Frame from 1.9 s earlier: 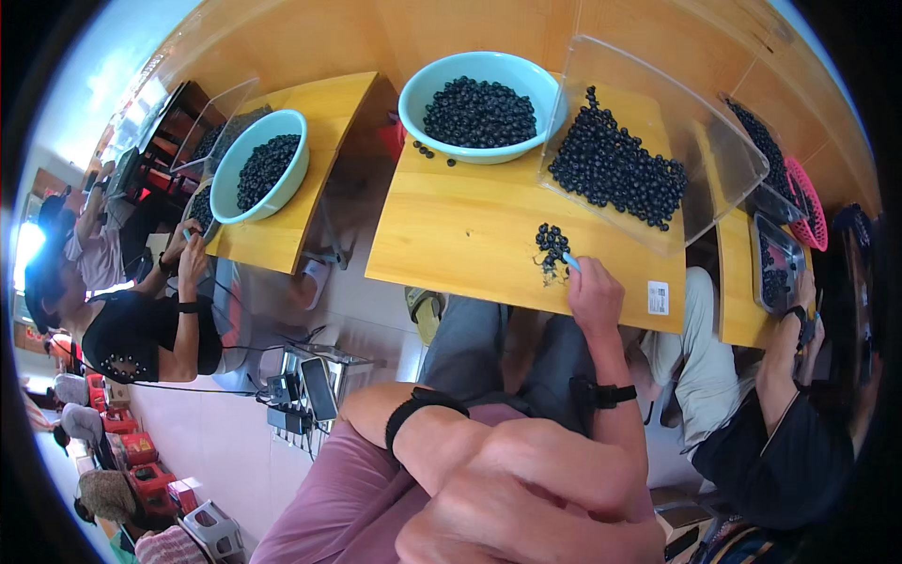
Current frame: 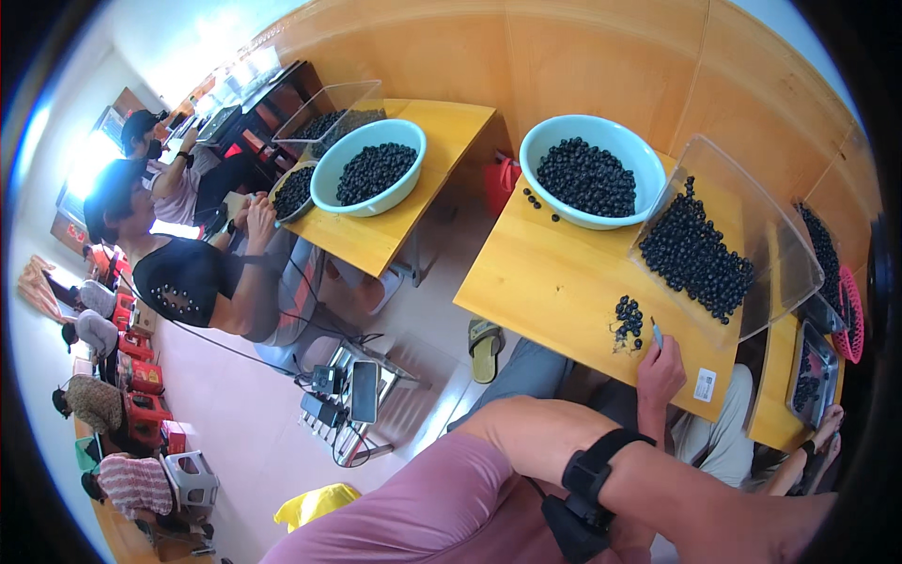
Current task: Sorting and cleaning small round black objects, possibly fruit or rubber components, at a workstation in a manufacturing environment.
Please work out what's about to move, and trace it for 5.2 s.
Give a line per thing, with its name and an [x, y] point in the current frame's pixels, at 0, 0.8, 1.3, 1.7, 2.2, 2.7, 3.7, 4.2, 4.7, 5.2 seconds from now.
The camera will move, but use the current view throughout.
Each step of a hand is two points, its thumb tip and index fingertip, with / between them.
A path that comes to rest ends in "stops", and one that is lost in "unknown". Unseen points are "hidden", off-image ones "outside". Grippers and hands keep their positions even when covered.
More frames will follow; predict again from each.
small knife with light blue handle: [657, 333] [655, 335] [649, 334] [649, 334] [650, 336] [630, 331] stops
small round black piece: hidden hidden hidden hidden [617, 317] [596, 301] [616, 327] [612, 326] [613, 328] hidden
right hand: [658, 341]/[661, 341] [657, 343]/[661, 343] [650, 341]/[654, 345] [650, 341]/[654, 345] [651, 342]/[654, 347] [631, 336]/[635, 339] [627, 346]/[633, 347] stops

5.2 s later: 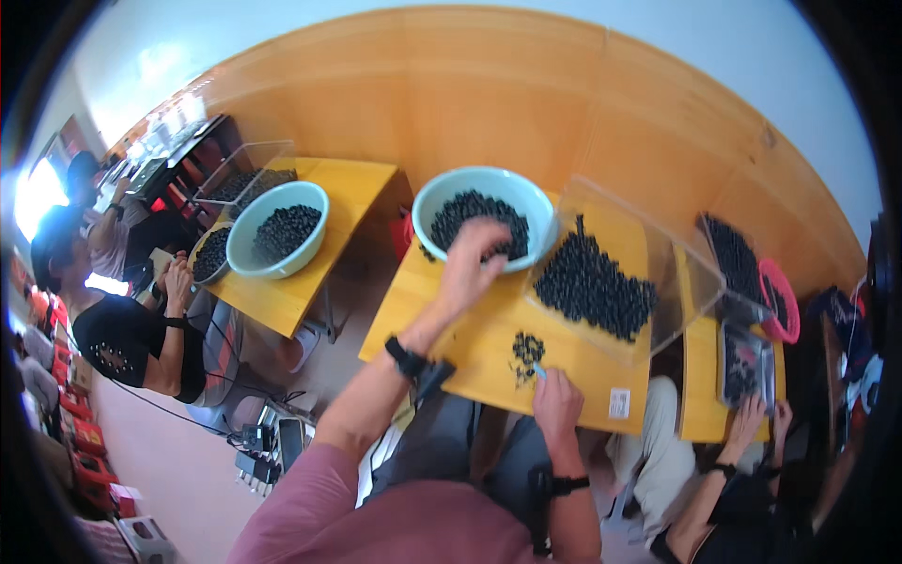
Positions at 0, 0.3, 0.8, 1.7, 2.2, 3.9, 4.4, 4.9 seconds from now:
left hand: [499, 264]/[504, 244] [505, 336]/[511, 323] [513, 354]/[517, 345] [522, 366]/[519, 355] [521, 367]/[521, 350] [503, 278]/[506, 260] [509, 347]/[506, 337] [516, 362]/[520, 350]

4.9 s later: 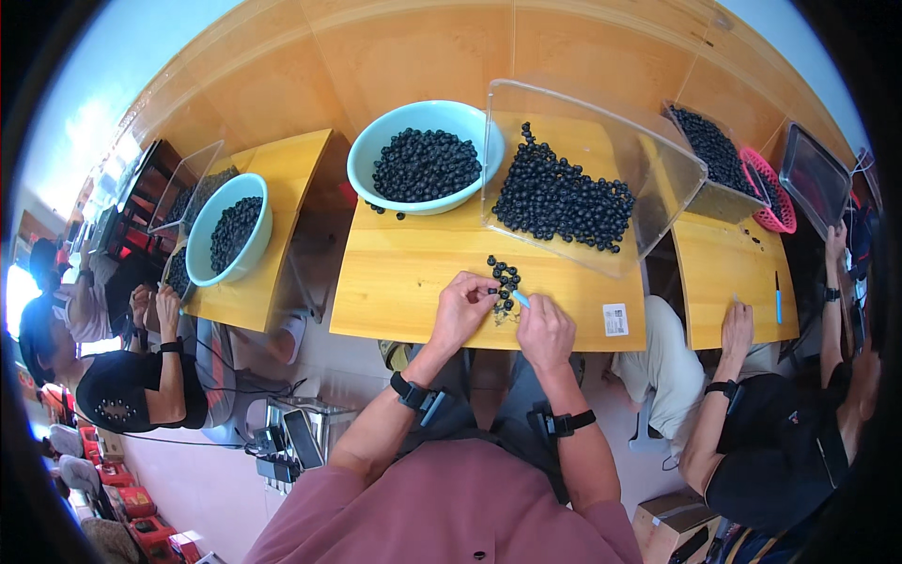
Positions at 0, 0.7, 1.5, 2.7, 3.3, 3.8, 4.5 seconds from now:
left hand: [496, 297]/[497, 284] [500, 302]/[499, 283] [499, 304]/[494, 279] [489, 295]/[490, 285] [500, 303]/[494, 287] [500, 304]/[491, 293] [467, 246]/[467, 239]

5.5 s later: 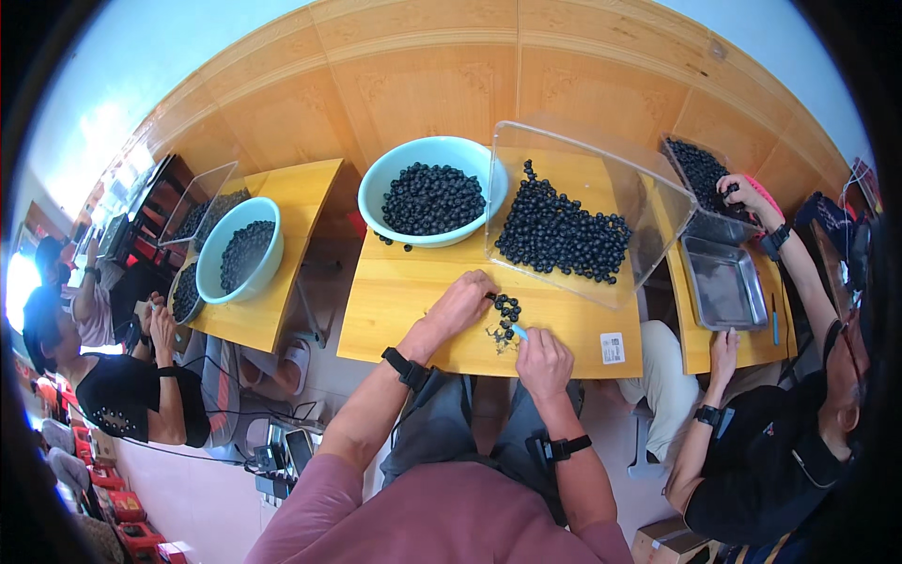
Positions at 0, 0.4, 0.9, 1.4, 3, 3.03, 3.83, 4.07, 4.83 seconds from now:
small round black piece: [492, 296] [485, 314] [499, 331] [501, 331] hidden hidden hidden hidden hidden
left hand: [487, 301]/[497, 291] [490, 321]/[488, 313] [501, 336]/[498, 318] [502, 337]/[497, 318] [488, 285]/[502, 274] [491, 290]/[505, 280] [493, 308]/[495, 301] [492, 314]/[491, 303] [493, 327]/[493, 316]

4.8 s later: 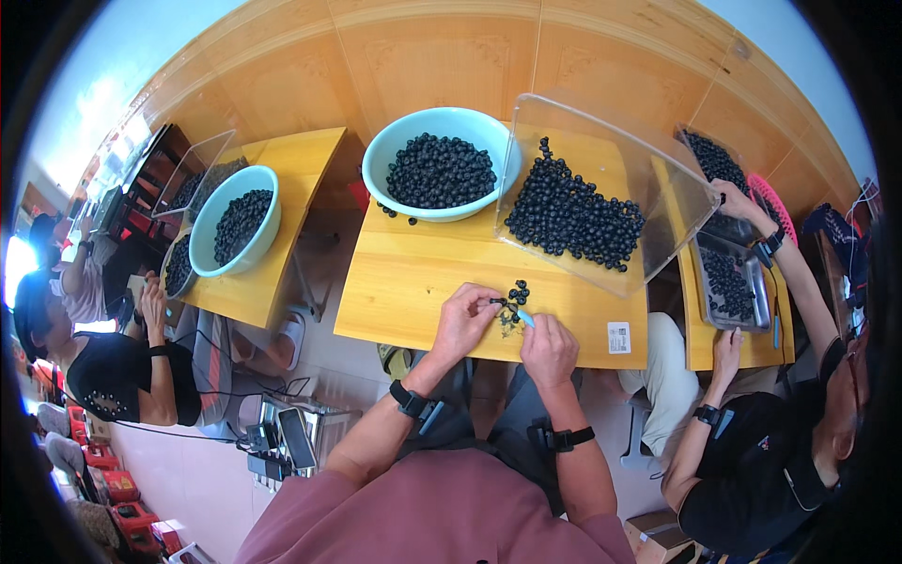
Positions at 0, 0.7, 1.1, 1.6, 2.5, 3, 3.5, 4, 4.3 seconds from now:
left hand: [497, 307]/[498, 295] [505, 318]/[505, 303] [501, 317]/[499, 300] [501, 313]/[499, 304] [505, 317]/[503, 302] [506, 318]/[503, 305] [505, 317]/[503, 302] [480, 251]/[480, 234] [484, 273]/[487, 256]

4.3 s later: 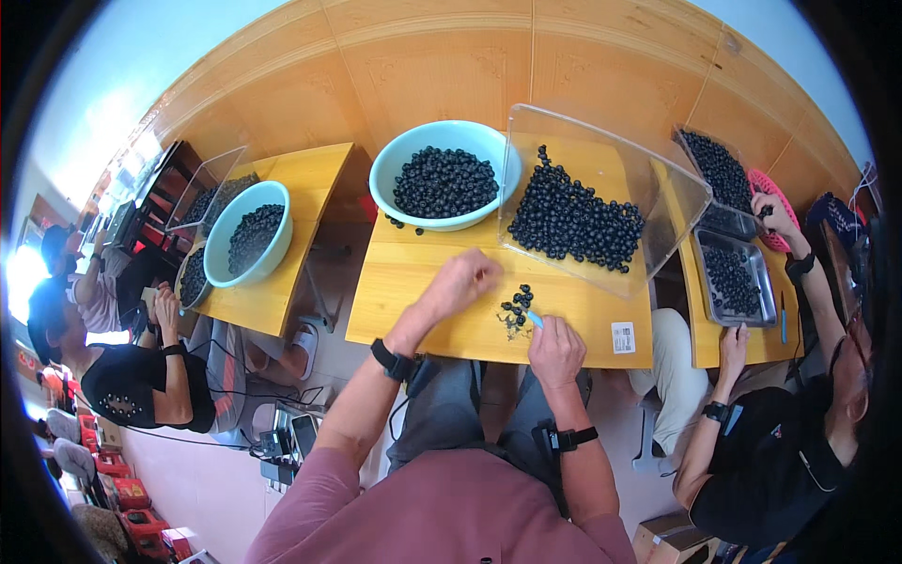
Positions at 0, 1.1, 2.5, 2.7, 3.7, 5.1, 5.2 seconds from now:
left hand: [489, 281]/[492, 264] [514, 318]/[511, 307] [514, 323]/[512, 306] [511, 321]/[507, 303] [511, 311]/[510, 302] stops

